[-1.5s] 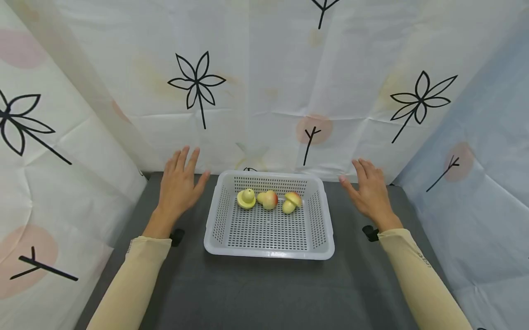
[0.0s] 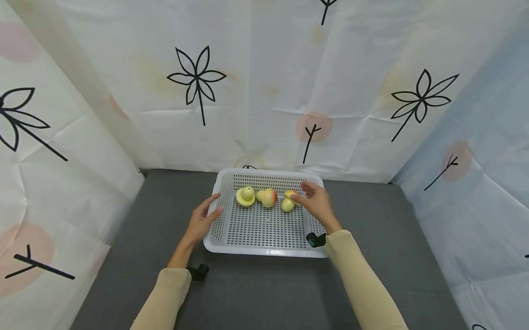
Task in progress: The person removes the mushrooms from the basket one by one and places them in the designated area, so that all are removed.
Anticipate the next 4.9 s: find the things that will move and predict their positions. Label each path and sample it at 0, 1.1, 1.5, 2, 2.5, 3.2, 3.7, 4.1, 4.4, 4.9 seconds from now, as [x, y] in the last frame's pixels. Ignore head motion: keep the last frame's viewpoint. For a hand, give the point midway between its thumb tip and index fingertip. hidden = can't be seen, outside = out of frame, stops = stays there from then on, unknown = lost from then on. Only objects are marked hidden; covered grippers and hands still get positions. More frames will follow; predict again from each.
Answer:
yellow toy mushroom with reddish cap: [289, 201] [289, 199] [288, 198] [287, 198] [286, 198] [286, 192] [292, 189] [305, 189] [322, 188] [346, 191]
right hand: [297, 189] [290, 195] [286, 198] [283, 200] [283, 199] [283, 192] [290, 189] [303, 190] [321, 189] [346, 192]

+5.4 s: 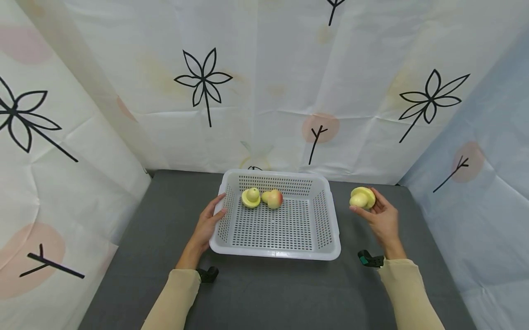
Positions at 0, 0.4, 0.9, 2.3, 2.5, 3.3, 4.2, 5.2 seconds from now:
yellow toy mushroom with reddish cap: [362, 198] [356, 204] [353, 209] [351, 210] [351, 211] [350, 212] stops
right hand: [363, 199] [358, 203] [355, 208] [352, 212] [352, 213] [351, 213] [352, 213] [358, 199]

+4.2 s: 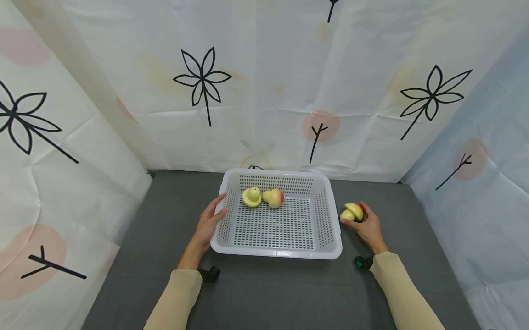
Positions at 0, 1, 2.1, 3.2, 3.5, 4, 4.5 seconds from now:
right hand: [354, 211] [359, 197] [331, 184] [289, 186] [282, 191] [276, 196] [272, 199]

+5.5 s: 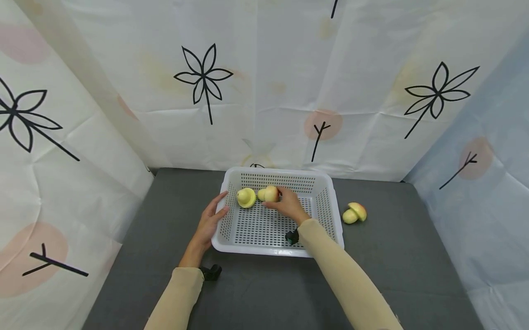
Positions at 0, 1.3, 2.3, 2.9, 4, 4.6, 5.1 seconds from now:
yellow toy mushroom with reddish cap: [269, 194] [269, 196] [271, 196] [270, 199] [274, 193] [288, 191] [300, 193]
right hand: [267, 196] [271, 194] [268, 196] [265, 199] [269, 195] [286, 192] [300, 194]

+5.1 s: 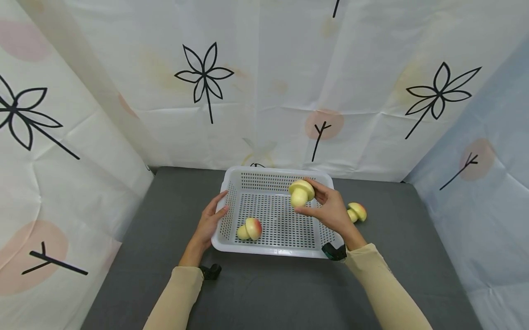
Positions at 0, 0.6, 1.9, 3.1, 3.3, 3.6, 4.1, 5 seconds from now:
yellow toy mushroom with reddish cap: [301, 192] [325, 193] [374, 194] [381, 216] [379, 217] stops
right hand: [300, 194] [325, 195] [377, 195] [382, 215] [381, 217] [380, 218] [380, 218] [382, 211]

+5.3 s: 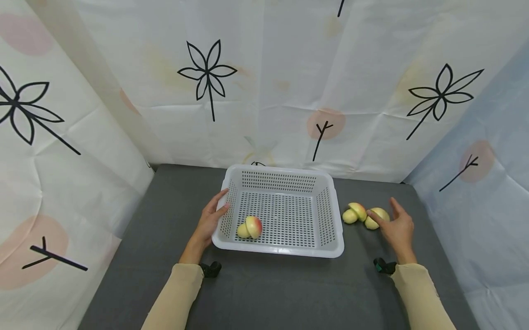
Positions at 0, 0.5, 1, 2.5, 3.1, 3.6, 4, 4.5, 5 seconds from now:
yellow toy mushroom with reddish cap: [250, 228] [250, 228] [250, 228] [250, 228] [250, 228] [250, 228] [250, 227] [253, 220] [261, 209]
right hand: [382, 205] [372, 194] [348, 187] [266, 201] [257, 216] [250, 223] [250, 224] [254, 218] [261, 208]

